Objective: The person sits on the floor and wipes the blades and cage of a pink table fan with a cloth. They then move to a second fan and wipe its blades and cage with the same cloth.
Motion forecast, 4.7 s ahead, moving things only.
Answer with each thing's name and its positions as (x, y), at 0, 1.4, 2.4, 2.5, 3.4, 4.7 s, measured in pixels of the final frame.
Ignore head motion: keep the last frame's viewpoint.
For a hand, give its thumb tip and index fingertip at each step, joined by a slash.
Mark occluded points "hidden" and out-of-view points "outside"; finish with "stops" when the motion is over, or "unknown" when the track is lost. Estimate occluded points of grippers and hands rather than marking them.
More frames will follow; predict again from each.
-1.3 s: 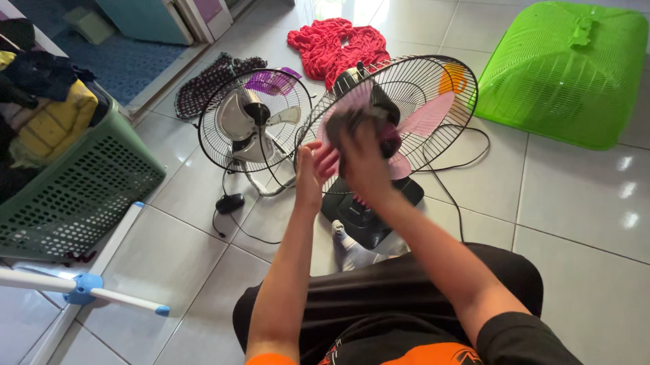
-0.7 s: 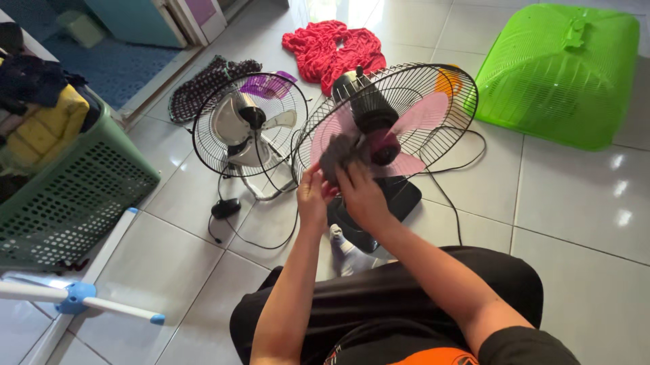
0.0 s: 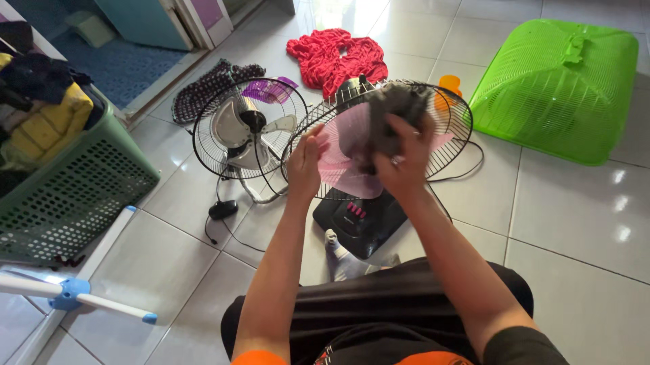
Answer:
dark grey cleaning cloth: (396, 114) (422, 101) (414, 158) (431, 147) (377, 199) (400, 97)
left hand: (312, 137)/(320, 125) (346, 110)/(344, 88) (331, 120)/(323, 106) (331, 120)/(322, 108) (326, 120)/(320, 108) (335, 132)/(321, 116)
right hand: (385, 152)/(391, 121) (415, 106)/(433, 95) (418, 167)/(422, 161) (434, 150)/(437, 144) (381, 201)/(376, 189) (387, 81)/(396, 81)

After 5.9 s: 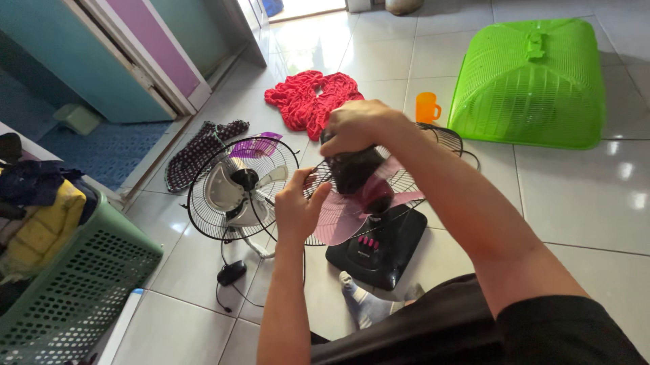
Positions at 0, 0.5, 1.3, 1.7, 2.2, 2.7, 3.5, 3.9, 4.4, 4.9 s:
black table fan with pink blades: (374, 197) (375, 199) (373, 193) (388, 180) (374, 193) (377, 195) (372, 200) (377, 196) (380, 197) (385, 200)
dark grey cleaning cloth: (353, 162) (440, 133) (352, 161) (325, 223) (377, 280) (422, 136) (445, 168) (414, 220) (443, 152) (421, 196)
left hand: (331, 182)/(313, 170) (333, 187)/(315, 176) (264, 219)/(255, 185) (270, 203)/(263, 189) (341, 194)/(319, 172) (335, 192)/(318, 176) (325, 187)/(311, 178) (331, 185)/(316, 177) (340, 191)/(322, 179) (343, 198)/(324, 182)
right hand: (326, 155)/(341, 145) (413, 126)/(416, 128) (286, 195)/(297, 181) (305, 257)/(310, 250) (359, 277)/(360, 259) (366, 130)/(372, 126) (442, 152)/(438, 161) (435, 198)/(425, 198) (425, 172)/(439, 145) (395, 209)/(407, 188)

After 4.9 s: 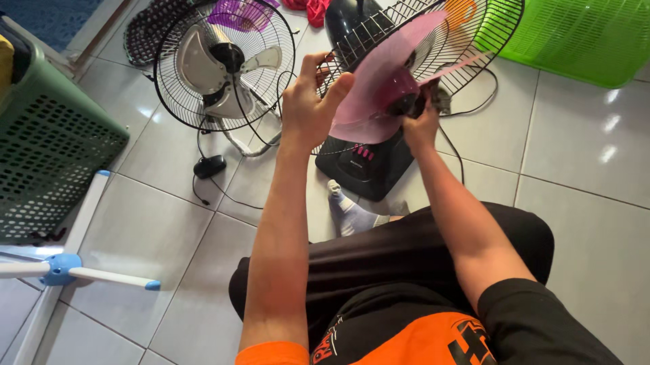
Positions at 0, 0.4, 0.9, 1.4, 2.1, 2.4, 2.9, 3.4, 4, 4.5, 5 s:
black table fan with pink blades: (394, 95) (392, 94) (389, 92) (378, 88) stops
dark grey cleaning cloth: (432, 99) (386, 133) (313, 105) (402, 162) (387, 153) (337, 155) (319, 146) (390, 149) (351, 167) (342, 157) (347, 144)
left hand: (351, 79)/(327, 59) (352, 79)/(328, 58) (298, 118)/(282, 96) (322, 183)/(304, 167) (328, 199)/(306, 184) (335, 198)/(304, 179) (334, 199)/(305, 181) (331, 197)/(300, 179) stops
right hand: (400, 111)/(418, 87) (349, 137)/(369, 113) (304, 143)/(298, 126) (405, 176)/(400, 164) (381, 159)/(373, 147) (351, 176)/(337, 174) (336, 160)/(325, 151) (393, 152)/(378, 142) (365, 177)/(355, 163) (360, 179)/(346, 169) (395, 129)/(396, 114)

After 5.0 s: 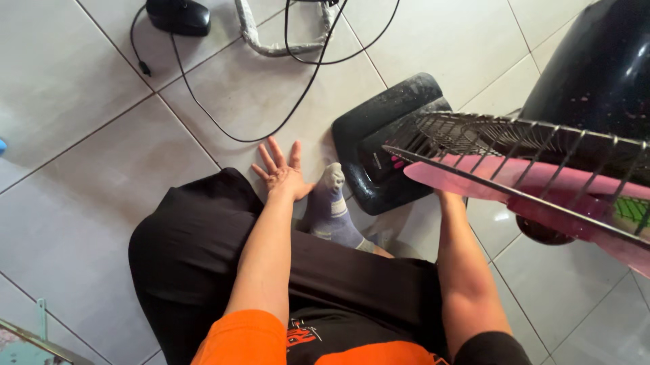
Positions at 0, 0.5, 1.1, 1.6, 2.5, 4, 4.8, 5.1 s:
dark grey cleaning cloth: (377, 147) (393, 136) (378, 144) (452, 108) (409, 195) (473, 204) (463, 239) (459, 251)
left hand: (317, 186)/(294, 140) (318, 184)/(294, 140) (316, 185)/(294, 139) (314, 186)/(292, 140) (318, 185)/(296, 140) (334, 205)/(326, 173) (299, 263)/(286, 232) (280, 254)/(261, 226)
right hand: (429, 164)/(442, 150) (392, 141)/(400, 133) (412, 169)/(415, 161) (458, 117)/(467, 108) (403, 192)/(407, 181) (475, 217)/(485, 200) (475, 244)/(474, 234) (470, 264)/(476, 254)

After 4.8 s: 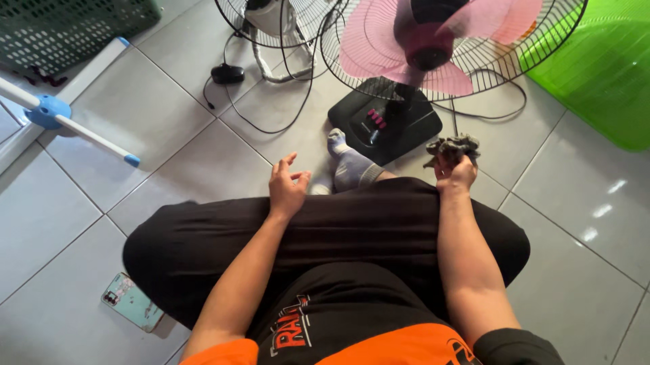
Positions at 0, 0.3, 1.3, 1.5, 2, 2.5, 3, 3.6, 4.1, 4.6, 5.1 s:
dark grey cleaning cloth: (452, 151) (453, 162) (427, 141) (423, 127) (354, 144) (396, 137) (367, 159) (411, 135) (416, 123) (421, 112) (426, 102)
left hand: (307, 172)/(294, 154) (299, 178)/(284, 164) (329, 162)/(323, 147) (334, 162)/(332, 147) (344, 164)/(343, 148) (343, 164)/(344, 148) (352, 171)/(359, 158) (357, 167)/(362, 151) (358, 165)/(362, 154) (360, 168)/(364, 156) (348, 184)/(344, 182)
right hand: (461, 149)/(461, 145) (464, 167)/(469, 160) (448, 134)/(436, 132) (434, 120)/(437, 125) (357, 154)/(353, 142) (387, 136)/(384, 123) (368, 175)/(360, 166) (408, 132)/(417, 130) (424, 123)/(435, 115) (417, 148)/(422, 141) (416, 118)/(424, 110)

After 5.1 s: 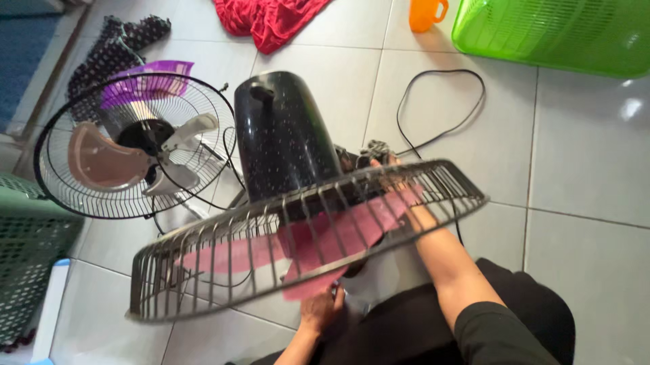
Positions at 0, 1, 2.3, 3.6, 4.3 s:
black table fan with pink blades: (320, 223) (320, 223) (320, 223) (304, 232) (312, 195)
dark grey cleaning cloth: (374, 156) (402, 205) (365, 249) (362, 236) (350, 259)
left hand: (341, 288)/(336, 287) (339, 281)/(337, 270) (333, 283)/(330, 269) (163, 245)/(151, 196) (185, 122)/(163, 78)
right hand: (373, 179)/(377, 163) (409, 203)/(407, 195) (382, 256)/(368, 242) (374, 227)/(372, 190) (357, 237)/(345, 232)

